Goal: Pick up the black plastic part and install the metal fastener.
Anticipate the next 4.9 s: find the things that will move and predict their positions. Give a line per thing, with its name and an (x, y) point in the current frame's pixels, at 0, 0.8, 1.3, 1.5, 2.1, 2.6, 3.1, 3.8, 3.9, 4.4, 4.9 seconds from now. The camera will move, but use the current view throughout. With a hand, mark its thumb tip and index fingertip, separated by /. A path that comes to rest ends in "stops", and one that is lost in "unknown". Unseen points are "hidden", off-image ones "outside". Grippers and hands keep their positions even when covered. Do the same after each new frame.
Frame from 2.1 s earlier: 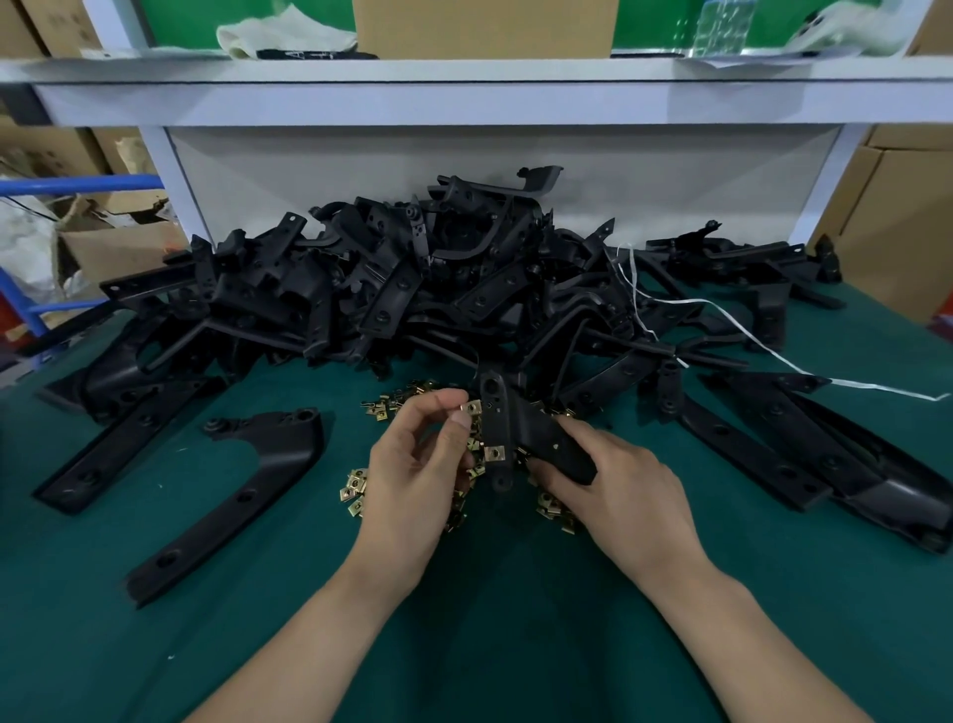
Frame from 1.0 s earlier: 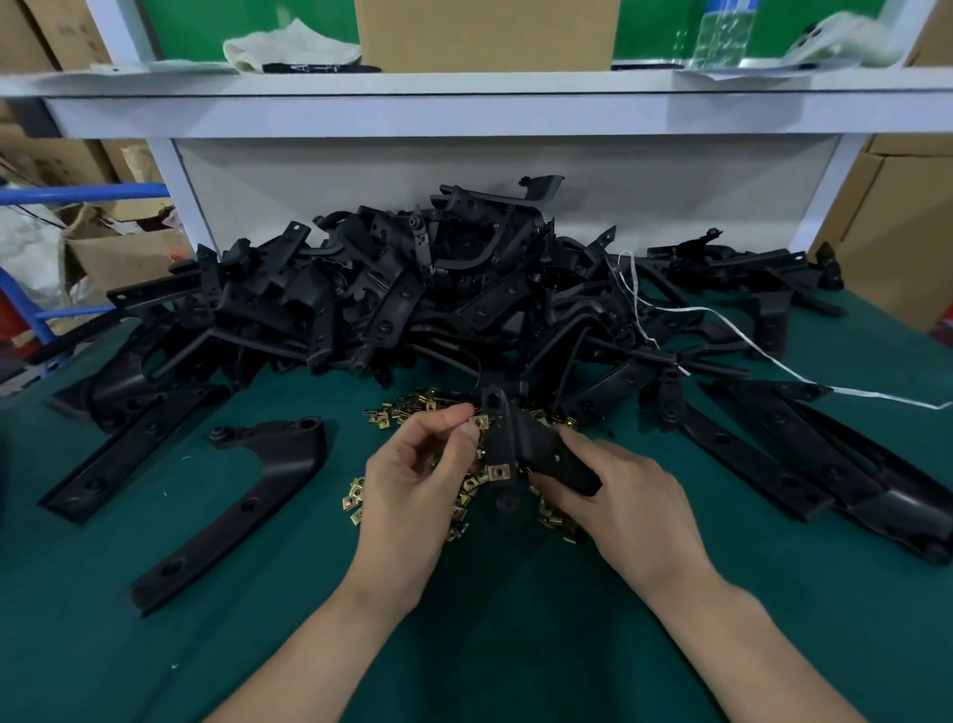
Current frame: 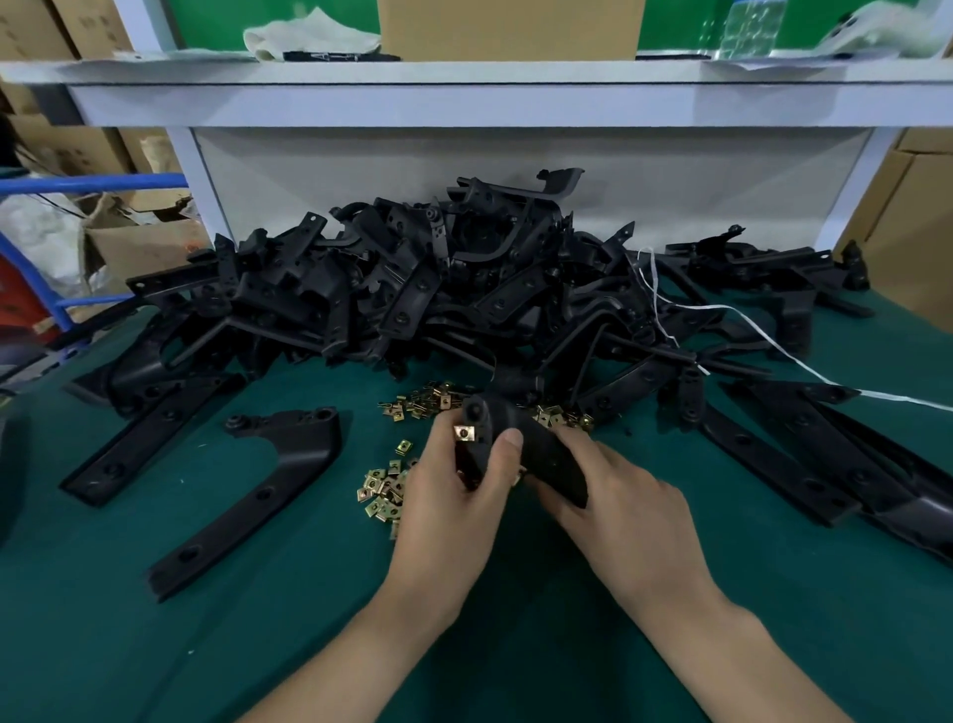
left hand: (514, 431)/(509, 428) (500, 430)/(494, 465) (501, 432)/(493, 460) (503, 434)/(486, 480) (504, 434)/(486, 481) (504, 433)/(490, 479) (502, 435)/(488, 482) (502, 434)/(498, 476) (502, 434)/(497, 474) (505, 434)/(493, 476) (504, 431)/(483, 485)

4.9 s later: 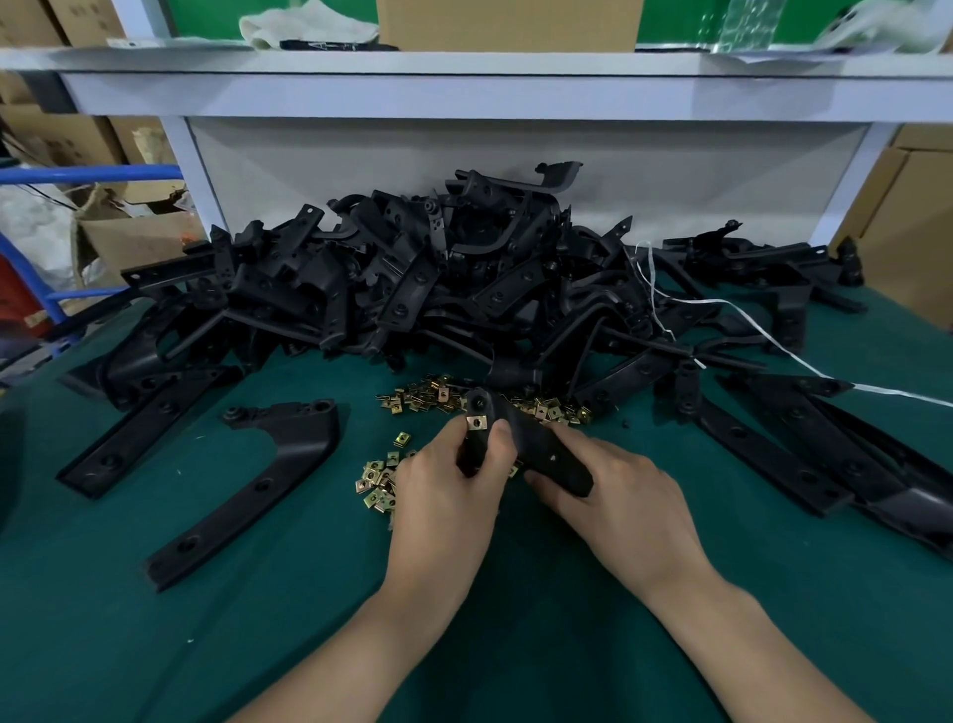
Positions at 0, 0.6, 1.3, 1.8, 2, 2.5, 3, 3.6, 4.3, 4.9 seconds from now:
brass clip fastener: (476, 423) (478, 422) (498, 414) (497, 414) (497, 414) (494, 412) (497, 413) hidden hidden (487, 425)
left hand: (503, 422)/(481, 475) (502, 422)/(474, 479) (529, 452)/(524, 437) (526, 447)/(514, 430) (525, 448)/(512, 437) (524, 446)/(508, 407) (500, 424)/(493, 410) (496, 402)/(502, 433) (504, 418)/(506, 441) (472, 423)/(516, 431)
right hand: (528, 479)/(534, 431) (528, 481)/(534, 429) (534, 483)/(540, 423) (533, 479)/(538, 425) (533, 479)/(539, 422) (537, 479)/(540, 422) (533, 478)/(540, 421) (533, 474)/(540, 423) (549, 472)/(544, 421) (533, 484)/(536, 429)

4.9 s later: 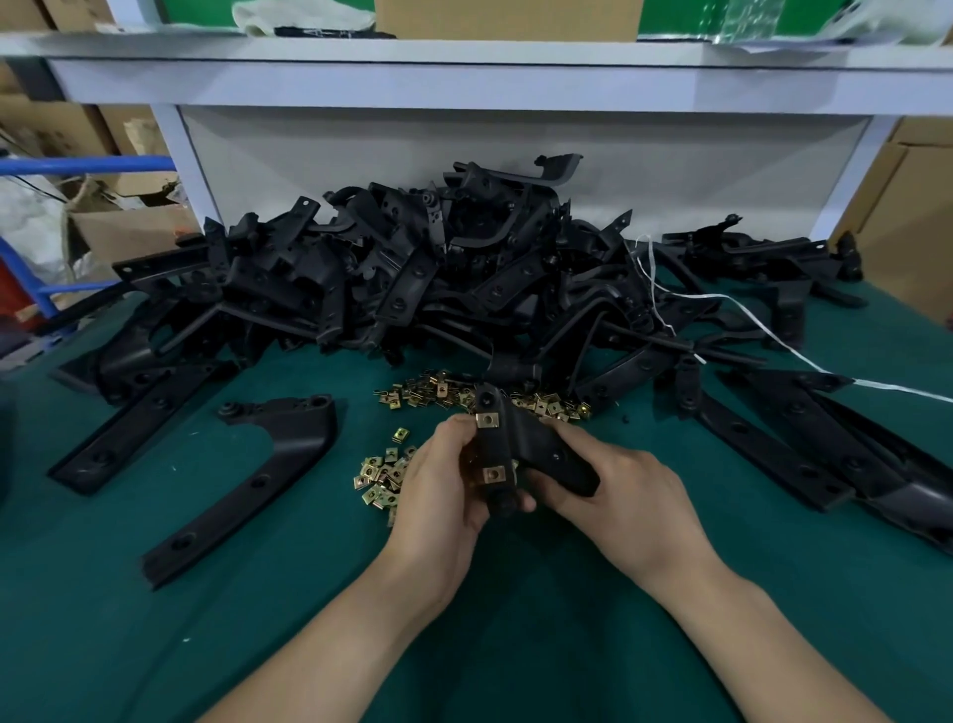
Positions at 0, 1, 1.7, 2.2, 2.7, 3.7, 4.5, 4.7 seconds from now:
black plastic bracket: (530, 441) (525, 452) (527, 454) (538, 443) (541, 440) (545, 442) (546, 430) (546, 431)
brass clip fastener: (487, 420) (479, 438) (481, 440) (497, 417) (502, 411) (504, 417) (506, 406) (507, 407)
left hand: (471, 418)/(517, 427) (462, 424)/(517, 430) (462, 424)/(519, 435) (484, 423)/(517, 442) (483, 408)/(496, 410) (508, 423)/(497, 417) (526, 429)/(503, 406) (526, 429)/(505, 411)
right hand: (533, 480)/(536, 425) (530, 484)/(532, 425) (530, 489)/(530, 429) (539, 483)/(540, 416) (541, 483)/(541, 422) (537, 479)/(538, 420) (539, 469)/(546, 415) (537, 468)/(549, 411)

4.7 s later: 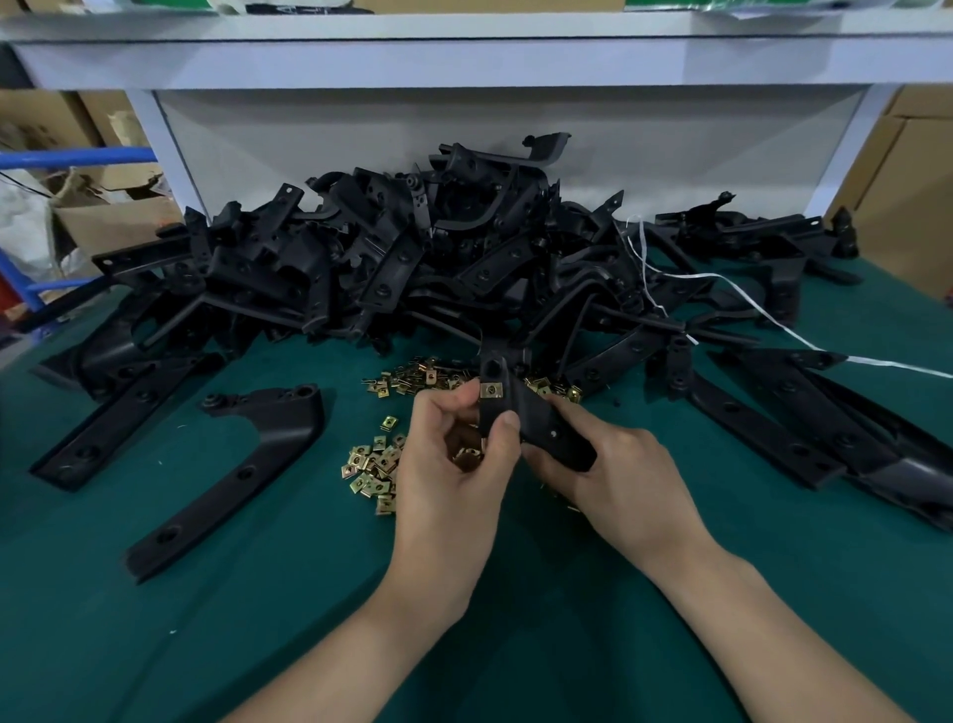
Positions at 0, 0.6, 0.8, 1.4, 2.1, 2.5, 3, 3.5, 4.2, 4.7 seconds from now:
black plastic bracket: (533, 414) (536, 408) (536, 407) (519, 420) (563, 387) (525, 463) (518, 478) (533, 475) (528, 469) (558, 498)
brass clip fastener: (491, 391) (495, 385) (496, 384) (462, 413) (539, 340) (501, 379) (478, 397) (489, 391) (476, 390) (505, 421)
left hand: (511, 413)/(490, 395) (515, 409)/(498, 373) (512, 411)/(498, 374) (489, 409)/(486, 451) (482, 411)/(500, 374) (450, 389)/(483, 369) (432, 387)/(478, 380) (471, 430)/(483, 373) (444, 437)/(475, 376) (497, 458)/(512, 407)
right hand: (525, 452)/(537, 395) (536, 447)/(546, 389) (531, 449)/(545, 390) (515, 461)/(518, 398) (550, 420)/(555, 382) (530, 424)/(510, 543) (518, 440)/(473, 527) (536, 437)/(468, 499) (564, 427)/(565, 380) (554, 448)/(537, 398)

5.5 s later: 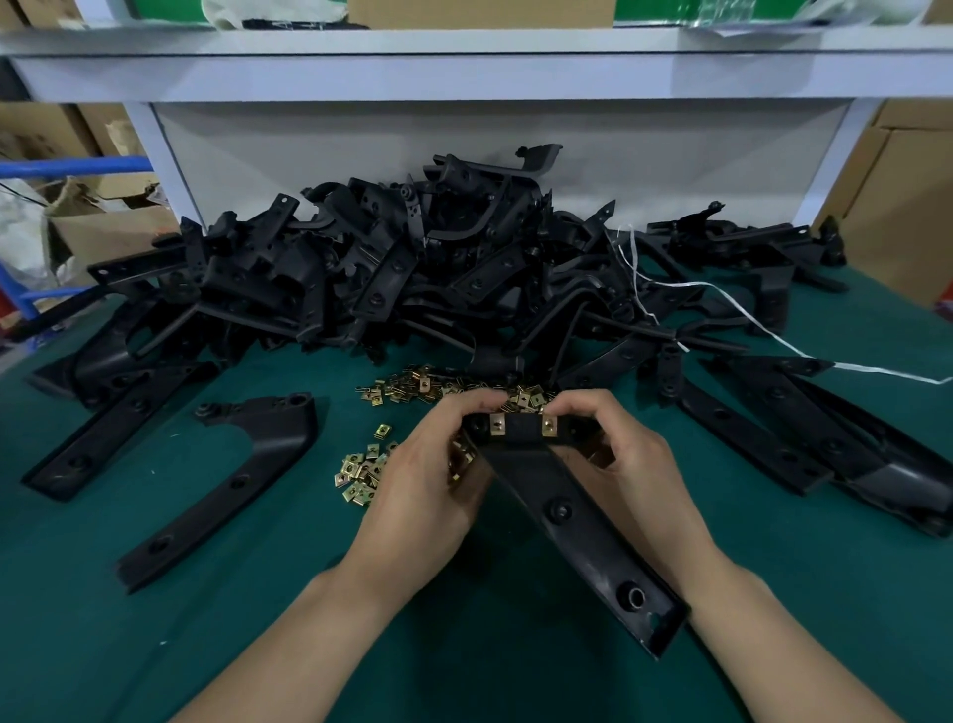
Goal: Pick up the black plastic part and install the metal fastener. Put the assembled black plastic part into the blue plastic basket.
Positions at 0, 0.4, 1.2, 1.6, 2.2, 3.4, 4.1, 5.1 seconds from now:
black plastic bracket: (551, 504) (544, 506) (706, 476) hidden hidden hidden hidden hidden
black plastic bracket: (252, 473) (252, 473) (252, 473) (252, 473) (252, 473) (252, 473) (199, 252) (477, 393)
left hand: (494, 463)/(509, 400) (491, 462)/(507, 399) (629, 563)/(617, 601) outside (773, 620)/(765, 542) (335, 427)/(321, 388) (155, 315)/(114, 288) (398, 391)/(409, 367)
right hand: (542, 451)/(540, 414) (551, 451)/(546, 409) (678, 590)/(649, 550) outside outside (497, 440)/(499, 402) (504, 433)/(491, 417) (525, 403)/(533, 354)

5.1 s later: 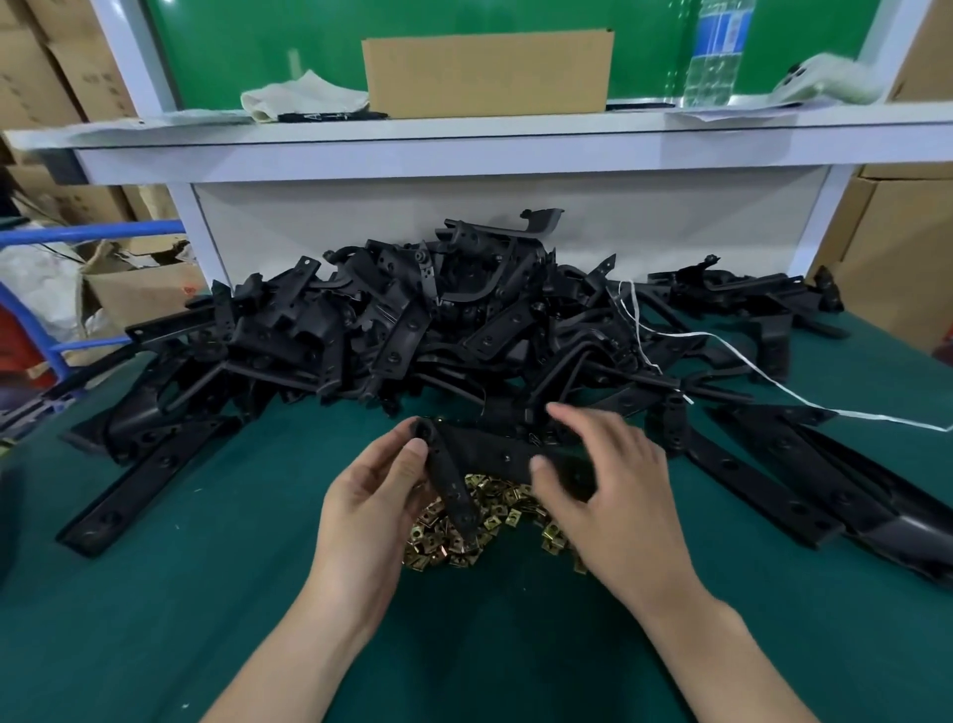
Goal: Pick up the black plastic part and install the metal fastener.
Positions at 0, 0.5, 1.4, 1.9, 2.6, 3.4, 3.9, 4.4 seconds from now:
black plastic bracket: (491, 453) (525, 443) (562, 431) (560, 429) (561, 430) (521, 412) (533, 408) (521, 411)
left hand: (416, 449)/(424, 424) (466, 486)/(444, 434) (483, 513)/(475, 490) (482, 500)/(486, 487) (480, 497)/(481, 484) (502, 496)/(501, 483) (495, 481)/(493, 466) (493, 483)/(501, 470)
right hand: (536, 460)/(542, 411) (543, 485)/(548, 447) (561, 467)/(572, 444) (561, 465)/(569, 445) (559, 466)/(569, 446) (499, 489)/(495, 477) (506, 475)/(501, 468) (506, 484)/(495, 465)

